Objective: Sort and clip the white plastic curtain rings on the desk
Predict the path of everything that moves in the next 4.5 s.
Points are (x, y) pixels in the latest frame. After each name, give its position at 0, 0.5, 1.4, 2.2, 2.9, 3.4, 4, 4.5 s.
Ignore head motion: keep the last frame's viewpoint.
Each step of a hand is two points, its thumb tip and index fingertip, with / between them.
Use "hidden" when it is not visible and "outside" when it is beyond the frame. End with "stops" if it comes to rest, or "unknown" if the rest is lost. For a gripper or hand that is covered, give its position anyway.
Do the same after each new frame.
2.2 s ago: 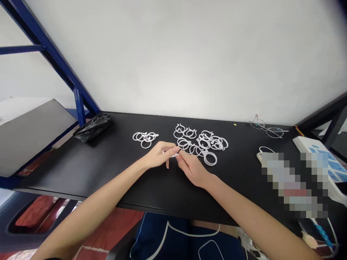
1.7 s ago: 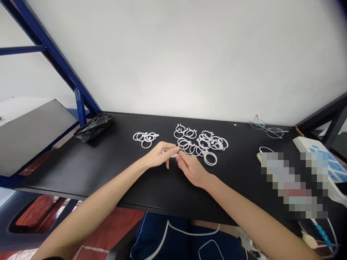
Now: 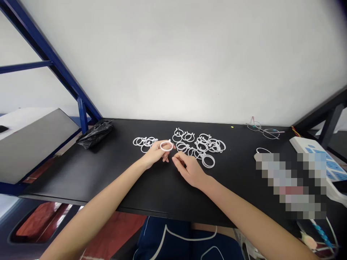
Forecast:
white plastic curtain ring: (166, 146) (154, 137) hidden hidden hidden hidden hidden hidden
white plastic curtain ring: (182, 147) (182, 147) (181, 146) (180, 148) (180, 148) (179, 147) (176, 146) (172, 145)
left hand: (174, 144)/(175, 149) (157, 131)/(167, 134) (151, 133)/(164, 136) (166, 135)/(172, 140) (179, 151)/(180, 144) (179, 148)/(180, 150) (178, 145)/(179, 144) (175, 145)/(177, 142)
right hand: (174, 159)/(175, 165) (175, 158)/(176, 164) (181, 153)/(180, 155) (184, 153)/(180, 153) (185, 151)/(181, 151) (186, 147)/(183, 146) (185, 150)/(181, 146) (184, 150)/(183, 146)

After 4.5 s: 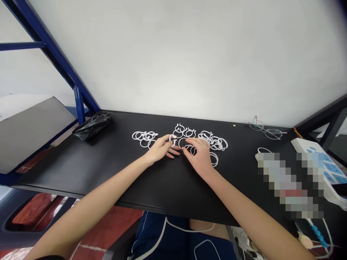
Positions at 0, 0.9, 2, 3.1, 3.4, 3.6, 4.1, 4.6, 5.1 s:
white plastic curtain ring: (173, 141) (177, 145) (173, 148) (165, 147) (146, 152) stops
white plastic curtain ring: (184, 143) (183, 144) (183, 144) (183, 144) (183, 144) (182, 145) (180, 145) (175, 146) (172, 147)
left hand: (176, 141)/(178, 138) (178, 144)/(180, 149) (175, 139)/(175, 149) (175, 153)/(163, 148) (174, 152)/(163, 147) (174, 151)/(165, 147) (163, 142)/(165, 143) (175, 143)/(176, 139) (176, 144)/(175, 149)
right hand: (185, 146)/(184, 142) (183, 148)/(180, 146) (180, 148)/(178, 150) (191, 141)/(190, 144) (186, 148)/(185, 148) (186, 148)/(185, 149) (187, 147)/(185, 149) (182, 148)/(182, 149) (180, 151)/(179, 154)

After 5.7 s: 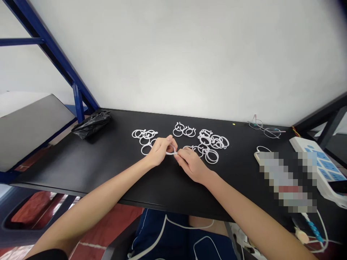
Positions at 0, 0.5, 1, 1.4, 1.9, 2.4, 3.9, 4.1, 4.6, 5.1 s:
white plastic curtain ring: (171, 149) (171, 151) (170, 152) (170, 152) (171, 148) (170, 147) (169, 140) (167, 140) (163, 136) (162, 136)
white plastic curtain ring: (188, 150) (188, 150) (188, 150) (188, 150) (188, 150) (188, 150) (180, 148) (176, 150) stops
left hand: (172, 135)/(175, 153) (173, 136)/(174, 154) (174, 137)/(174, 155) (173, 137)/(174, 154) (180, 146)/(177, 151) (181, 152)/(175, 145) (172, 143)/(167, 140) (170, 142)/(163, 139) (165, 139)/(164, 134) (165, 139)/(161, 140)
right hand: (176, 156)/(181, 165) (176, 157)/(181, 166) (176, 158)/(179, 167) (175, 158)/(179, 167) (180, 152)/(185, 162) (181, 150)/(181, 154) (183, 153)/(176, 150) (181, 154)/(174, 151) (177, 155)/(175, 151) (177, 155)/(177, 157)

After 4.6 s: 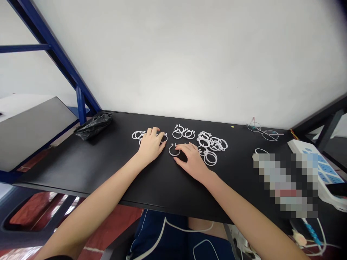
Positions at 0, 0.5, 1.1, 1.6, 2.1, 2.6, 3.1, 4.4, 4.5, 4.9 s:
left hand: (165, 140)/(163, 136) (165, 140)/(161, 142) (173, 144)/(171, 147) (176, 144)/(174, 146) (177, 144)/(173, 143) (178, 149)/(170, 147) (180, 155)/(181, 144) (175, 145)/(179, 140) stops
right hand: (176, 157)/(175, 152) (176, 157)/(177, 159) (177, 155)/(176, 155) (179, 154)/(172, 148) (180, 151)/(176, 149) (178, 151)/(175, 148) (182, 148)/(183, 147) (181, 149)/(182, 157) stops

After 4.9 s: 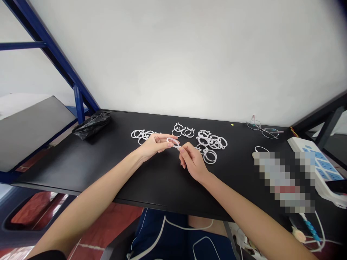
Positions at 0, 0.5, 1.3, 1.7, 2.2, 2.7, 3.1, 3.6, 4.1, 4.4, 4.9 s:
white plastic curtain ring: (173, 143) (173, 143) (165, 132) (138, 134) (134, 146) stops
white plastic curtain ring: (178, 127) (178, 127) (178, 127) (178, 127) (178, 127) (178, 127) (178, 127) (179, 128) (178, 129) (180, 133) (178, 143)
left hand: (174, 144)/(178, 139) (173, 143)/(178, 139) (167, 134)/(164, 130) (145, 130)/(142, 132) (140, 147)/(135, 138) (136, 144)/(134, 138) (157, 142)/(159, 133) (178, 130)/(181, 123) (180, 129)/(182, 127) (183, 131)/(186, 129) (181, 142)/(187, 142)
right hand: (180, 148)/(181, 156) (180, 149)/(182, 157) (190, 143)/(190, 150) (190, 143)/(190, 148) (189, 144)/(188, 148) (190, 143)/(188, 143) (194, 143)/(198, 126) (200, 138)/(207, 125) (199, 139)/(207, 126) (193, 141)/(196, 131) (183, 145)/(183, 145)

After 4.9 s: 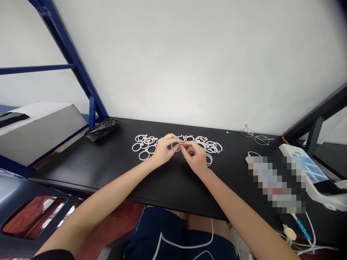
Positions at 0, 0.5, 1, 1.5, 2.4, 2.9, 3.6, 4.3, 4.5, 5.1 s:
white plastic curtain ring: (177, 145) (178, 148) (180, 148) (179, 148) (170, 147) (170, 149) (169, 150) (166, 148) (166, 145) (168, 145)
left hand: (180, 144)/(184, 144) (180, 145)/(182, 143) (182, 146)/(181, 145) (181, 142)/(186, 145) (166, 135)/(173, 150) (171, 137)/(172, 154) (170, 137)/(172, 152) (168, 143)/(167, 147) (168, 143)/(168, 147) (171, 142)/(172, 144)
right hand: (181, 147)/(182, 147) (181, 147)/(181, 146) (183, 146)/(184, 147) (182, 147)/(184, 148) (175, 154)/(177, 160) (174, 157)/(175, 164) (173, 157)/(173, 164) (172, 156)/(168, 156) (174, 155)/(170, 159) (181, 154)/(180, 161)

